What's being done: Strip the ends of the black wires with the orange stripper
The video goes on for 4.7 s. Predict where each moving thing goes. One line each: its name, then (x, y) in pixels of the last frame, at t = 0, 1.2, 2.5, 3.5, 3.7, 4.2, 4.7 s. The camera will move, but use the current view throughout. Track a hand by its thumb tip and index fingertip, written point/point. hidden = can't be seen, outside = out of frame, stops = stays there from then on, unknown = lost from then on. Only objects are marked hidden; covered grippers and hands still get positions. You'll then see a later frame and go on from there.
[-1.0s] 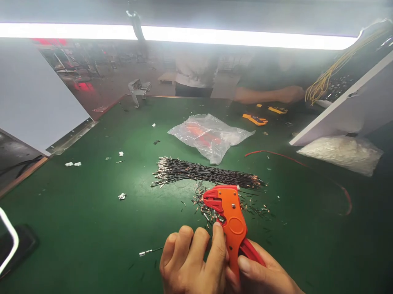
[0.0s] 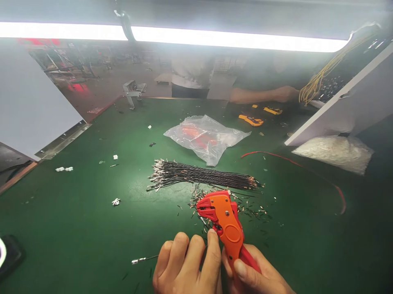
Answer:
orange and red wire stripper: (230, 230) (243, 221) (224, 219) (222, 217) (222, 219) (240, 208) (246, 215)
single black wire with metal terminal: (172, 251) hidden (189, 246) (190, 239) (188, 242) (190, 238) (190, 229)
right hand: (238, 265)/(231, 281) (258, 261)/(230, 258) (232, 241)/(236, 216) (232, 241)/(232, 214) (233, 243)/(232, 215) (239, 231)/(238, 216) (254, 246)/(230, 235)

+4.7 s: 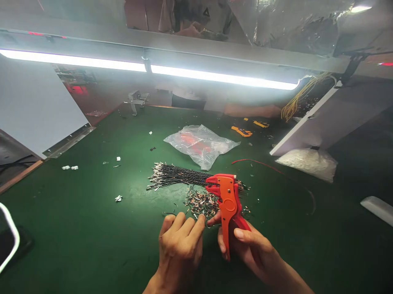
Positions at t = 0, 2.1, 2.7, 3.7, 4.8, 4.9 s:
orange and red wire stripper: (229, 206) (224, 236) (224, 237) (220, 235) (223, 228) (224, 226)
single black wire with metal terminal: (185, 218) (176, 201) (181, 205) (172, 204) (176, 210) (176, 210)
left hand: (199, 223)/(205, 218) (171, 198)/(179, 200) (175, 201)/(181, 202) (179, 197)/(182, 215) (173, 202)/(172, 221) (176, 208)/(180, 204)
right hand: (233, 227)/(217, 221) outside/(209, 263) outside/(208, 256) (233, 279)/(213, 267) (230, 256)/(222, 267) (231, 255)/(223, 266)

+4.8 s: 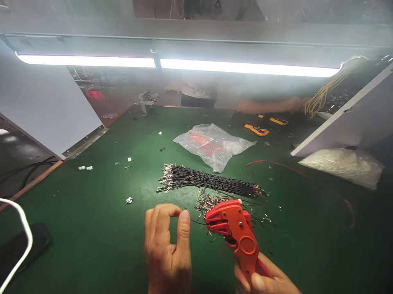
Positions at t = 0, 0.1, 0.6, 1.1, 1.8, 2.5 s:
single black wire with metal terminal: (189, 218) (189, 217) (190, 224) (191, 226) (185, 228) (187, 227)
left hand: (187, 210)/(185, 231) (190, 216)/(194, 213) (211, 222)/(215, 226) (199, 221)/(210, 228) (192, 221)/(206, 225) (199, 219)/(206, 219)
right hand: (256, 281)/(244, 289) (258, 280)/(245, 288) (257, 283)/(244, 289) outside/(245, 292) outside/(241, 288) (259, 276)/(251, 290)

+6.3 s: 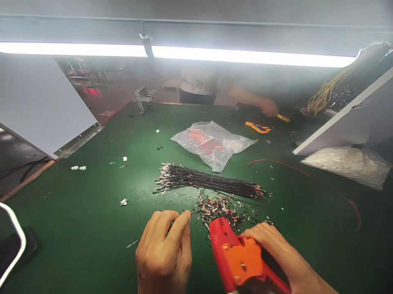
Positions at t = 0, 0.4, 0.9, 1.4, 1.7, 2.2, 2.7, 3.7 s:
orange and red wire stripper: (246, 268) (223, 266) (224, 261) (224, 261) (224, 261) (224, 261) (224, 261) (258, 224)
single black wire with metal terminal: (163, 229) (182, 233) (201, 246) (209, 253) (200, 255) (198, 246) (194, 238) (178, 227)
left hand: (183, 222)/(191, 217) (199, 232)/(210, 232) (217, 248)/(225, 249) (223, 253)/(230, 261) (218, 250)/(226, 256) (216, 248)/(225, 250) (206, 238)/(215, 239) (193, 225)/(200, 221)
right hand: (247, 283)/(238, 245) outside/(225, 245) (242, 248)/(239, 252) (245, 240)/(241, 248) (251, 228)/(244, 229) (237, 253)/(227, 249) (244, 242)/(239, 226) outside/(245, 249)

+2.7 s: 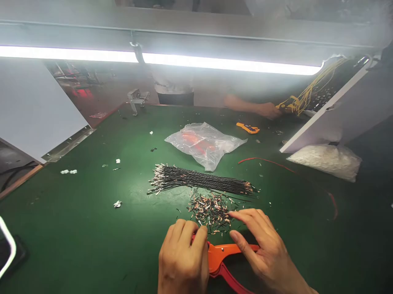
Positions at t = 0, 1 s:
orange and red wire stripper: (215, 258) (244, 216)
single black wire with metal terminal: (187, 234) (172, 224)
left hand: (199, 233)/(207, 234) (186, 221)/(192, 216)
right hand: (234, 235)/(229, 220) outside/(233, 239)

